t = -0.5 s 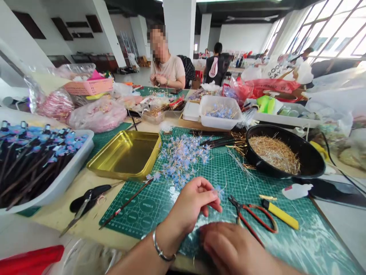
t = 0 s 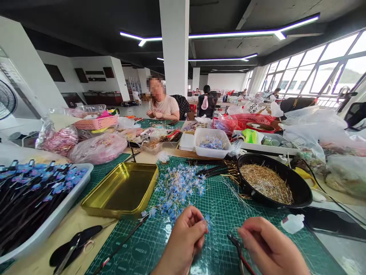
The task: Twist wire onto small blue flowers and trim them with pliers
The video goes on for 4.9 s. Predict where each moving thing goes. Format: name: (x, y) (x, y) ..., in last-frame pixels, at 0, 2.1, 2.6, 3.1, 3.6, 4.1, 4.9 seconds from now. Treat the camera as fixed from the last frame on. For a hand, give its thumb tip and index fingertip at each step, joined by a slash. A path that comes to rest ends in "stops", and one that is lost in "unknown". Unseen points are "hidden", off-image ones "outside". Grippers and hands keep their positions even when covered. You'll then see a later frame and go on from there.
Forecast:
small blue flower: (207, 221) hidden (215, 232) (218, 238) (219, 239) (209, 224) (197, 239)

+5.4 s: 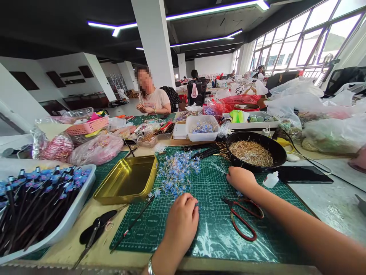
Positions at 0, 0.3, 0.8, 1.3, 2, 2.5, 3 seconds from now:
bundle of thin white wires: (221, 169) (225, 165) (220, 175) (257, 201) (235, 205) (233, 201) (226, 205)
left hand: (193, 206)/(198, 205) (202, 199)/(206, 200) (222, 173)/(224, 178) (237, 191)/(238, 203) (225, 191)/(221, 202) (226, 193)/(221, 206) (223, 192)/(219, 206)
right hand: (226, 176)/(230, 174) (229, 171)/(235, 175) (221, 185)/(223, 190) (228, 180)/(227, 187) (227, 190)/(228, 193) (223, 186)/(228, 189) (226, 189)/(230, 194)

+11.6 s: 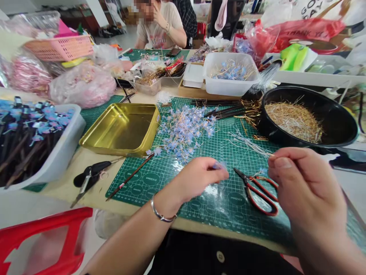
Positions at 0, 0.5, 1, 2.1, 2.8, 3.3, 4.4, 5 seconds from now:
small blue flower: (219, 166) (237, 178) (223, 167) (229, 175) (235, 177) (244, 201) (237, 208) (240, 215)
single thin wire: hidden hidden hidden hidden hidden hidden (253, 218) (253, 205)
left hand: (230, 174)/(224, 181) (237, 177)/(232, 191) (220, 166)/(213, 180) (225, 176)/(214, 190) (227, 178)/(221, 190) (243, 207)/(233, 224) (235, 213)/(229, 228) (241, 219)/(226, 229)

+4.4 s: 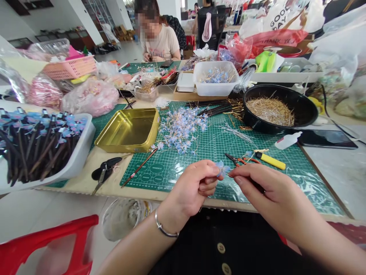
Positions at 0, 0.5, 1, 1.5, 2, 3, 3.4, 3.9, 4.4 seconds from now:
small blue flower: (222, 170) (226, 176) (227, 172) (227, 173) (229, 177) (231, 177) (231, 176) (236, 183) (234, 179)
single thin wire: (232, 171) (233, 165) (234, 160) (234, 161) (237, 163) (237, 157) (237, 159) hidden hidden
left hand: (220, 170)/(216, 179) (226, 178)/(216, 185) (228, 172)/(217, 184) (228, 173)/(216, 185) (232, 175)/(222, 190) (231, 176)/(226, 193) (232, 179)/(226, 197) (239, 186)/(231, 200) (236, 179)/(227, 195)
right hand: (237, 176)/(229, 181) (235, 178)/(231, 184) (234, 178)/(233, 181) (262, 174)/(247, 172) (235, 190)/(242, 206) (232, 185)/(250, 210) (231, 180)/(233, 176) (235, 177)/(239, 190) (249, 196)/(252, 206)

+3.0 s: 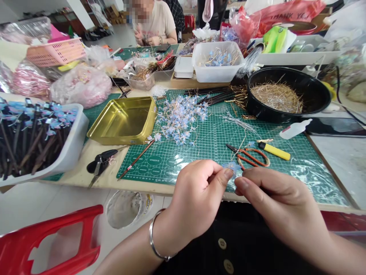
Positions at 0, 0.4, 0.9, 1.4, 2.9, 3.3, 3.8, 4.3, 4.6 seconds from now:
small blue flower: (233, 169) (233, 168) (238, 176) (236, 171) (237, 171) (239, 176) (244, 181) (250, 186) (256, 188)
single thin wire: (240, 147) (240, 149) hidden hidden (228, 151) (223, 152) (229, 149) (236, 146) (244, 148)
left hand: (233, 168)/(227, 186) (234, 172)/(227, 190) (242, 178)/(232, 193) (239, 171)/(228, 188) (231, 174)/(226, 189) (234, 181)/(232, 187) (234, 183)/(239, 186) (238, 190)/(243, 181) (243, 193)/(250, 185)
right hand: (235, 178)/(254, 205) (234, 172)/(235, 168) (238, 169)/(242, 183) (253, 190)/(257, 201) (240, 180)/(242, 191) (246, 178)/(248, 187) (255, 186)/(256, 190) (263, 193)/(261, 189) (270, 198)/(273, 203)

